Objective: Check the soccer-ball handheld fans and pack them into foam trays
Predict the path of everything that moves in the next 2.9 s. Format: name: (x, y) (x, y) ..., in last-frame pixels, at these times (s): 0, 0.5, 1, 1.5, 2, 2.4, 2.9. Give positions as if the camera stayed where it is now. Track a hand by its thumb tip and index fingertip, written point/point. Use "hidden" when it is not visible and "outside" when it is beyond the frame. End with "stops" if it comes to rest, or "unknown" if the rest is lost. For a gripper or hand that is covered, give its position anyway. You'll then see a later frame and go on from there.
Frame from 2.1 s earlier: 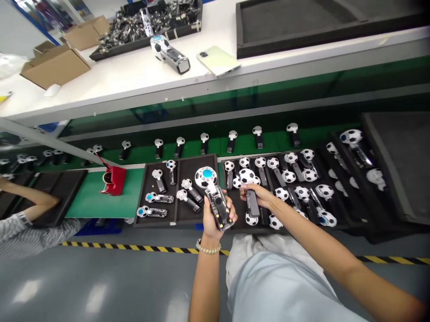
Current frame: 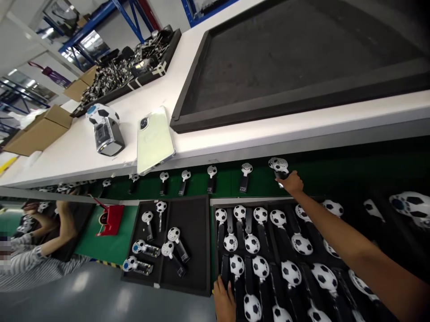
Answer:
soccer-ball handheld fan: (275, 170) (279, 184) outside hidden hidden hidden hidden
soccer-ball handheld fan: (283, 170) (289, 179) (354, 232) hidden hidden hidden hidden
left hand: (226, 284)/(221, 276) (234, 295)/(223, 275) (253, 271)/(257, 253) unknown
right hand: (276, 180)/(291, 175) (282, 188)/(297, 184) unknown

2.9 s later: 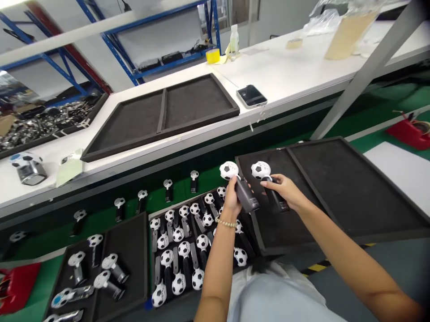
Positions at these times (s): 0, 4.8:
soccer-ball handheld fan: (239, 185) (250, 180)
soccer-ball handheld fan: (269, 184) (240, 176)
left hand: (236, 175)/(246, 180) (188, 224)/(193, 223)
right hand: (263, 183)/(267, 179) (253, 174)/(257, 169)

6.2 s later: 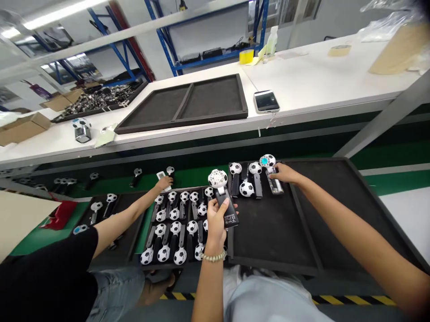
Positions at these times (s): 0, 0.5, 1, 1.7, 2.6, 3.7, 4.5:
soccer-ball handheld fan: (271, 173) (271, 184) (267, 183) stops
soccer-ball handheld fan: (223, 196) (218, 196) (222, 206) (287, 183) (251, 208) (276, 175) (277, 173)
left hand: (225, 199)/(222, 200) (211, 200)/(223, 200) (217, 210)/(240, 218) (289, 219)/(279, 206) (265, 213)/(255, 199) (243, 232)/(238, 221) (224, 261)/(222, 249)
right hand: (269, 176)/(270, 171) (272, 179)/(264, 186) (252, 189)/(244, 184) (284, 178)/(283, 182) (261, 227)/(263, 219) (274, 172)/(279, 175) (251, 210)/(248, 201)

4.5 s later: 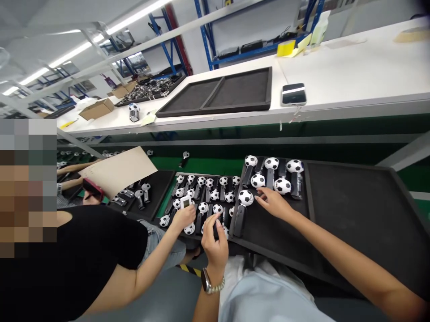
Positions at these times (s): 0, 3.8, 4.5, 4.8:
soccer-ball handheld fan: hidden (198, 192) (236, 206) (241, 209)
soccer-ball handheld fan: hidden (177, 179) (214, 202) hidden
soccer-ball handheld fan: hidden (166, 180) (191, 199) hidden
left hand: (221, 225)/(221, 215) (161, 182)/(175, 181) (195, 200)/(207, 195) unknown
right hand: (257, 197)/(256, 190) (195, 181)/(193, 186) (244, 187)/(222, 195) (250, 191)/(229, 195)

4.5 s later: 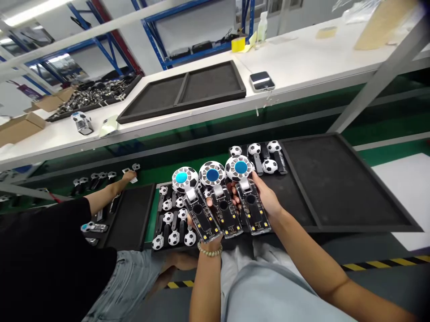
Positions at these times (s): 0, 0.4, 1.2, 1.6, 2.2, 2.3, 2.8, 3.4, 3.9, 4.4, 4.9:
soccer-ball handheld fan: (247, 192) (256, 193) (252, 193) (271, 183) (256, 208) (256, 208) hidden hidden (264, 211) stops
soccer-ball handheld fan: (220, 197) hidden hidden (218, 199) (224, 201) (226, 202) (263, 203) (315, 199) (289, 203) (293, 195) (285, 194)
soccer-ball handheld fan: (196, 202) hidden hidden (195, 206) (200, 209) (203, 211) (229, 212) (267, 216) (262, 219) (254, 219) (237, 216)
right hand: (250, 171)/(231, 186) (259, 172)/(238, 183) (255, 175)/(239, 184) (265, 184)/(262, 180) (253, 207)/(253, 208) (258, 206)/(249, 204) (264, 213)/(242, 195) (311, 189)/(293, 195) (288, 190)/(271, 193) (288, 195)/(281, 193) (278, 195)/(279, 190)

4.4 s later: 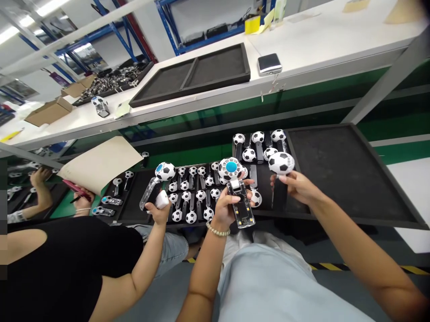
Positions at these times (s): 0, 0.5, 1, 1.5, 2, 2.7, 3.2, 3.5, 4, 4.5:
soccer-ball handheld fan: (281, 177) (277, 178) (262, 180) (270, 177) (270, 177) (270, 177) (270, 177) (270, 177) (270, 177) hidden
soccer-ball handheld fan: (236, 191) (224, 190) (227, 186) (248, 177) (286, 192) (283, 193) (283, 193) (283, 193) hidden hidden
soccer-ball handheld fan: hidden hidden hidden hidden hidden (269, 171) (366, 184) (328, 194) (299, 192) (296, 193)
left hand: (239, 197)/(244, 175) (213, 182)/(229, 174) (231, 183)/(231, 176) (249, 168)/(252, 169) (236, 181)/(235, 176) (242, 196)/(246, 194) (265, 200)/(266, 184) (300, 223)/(299, 190) (322, 255)/(281, 188) (324, 254)/(277, 189)
right hand: (278, 177)/(273, 177) (271, 180)/(274, 176) (256, 178)/(265, 180) (254, 192)/(247, 190) (307, 181)/(291, 178) (287, 186)/(276, 164) outside/(382, 170) (395, 183)/(326, 156) (324, 152)/(274, 154) (314, 155)/(270, 160)

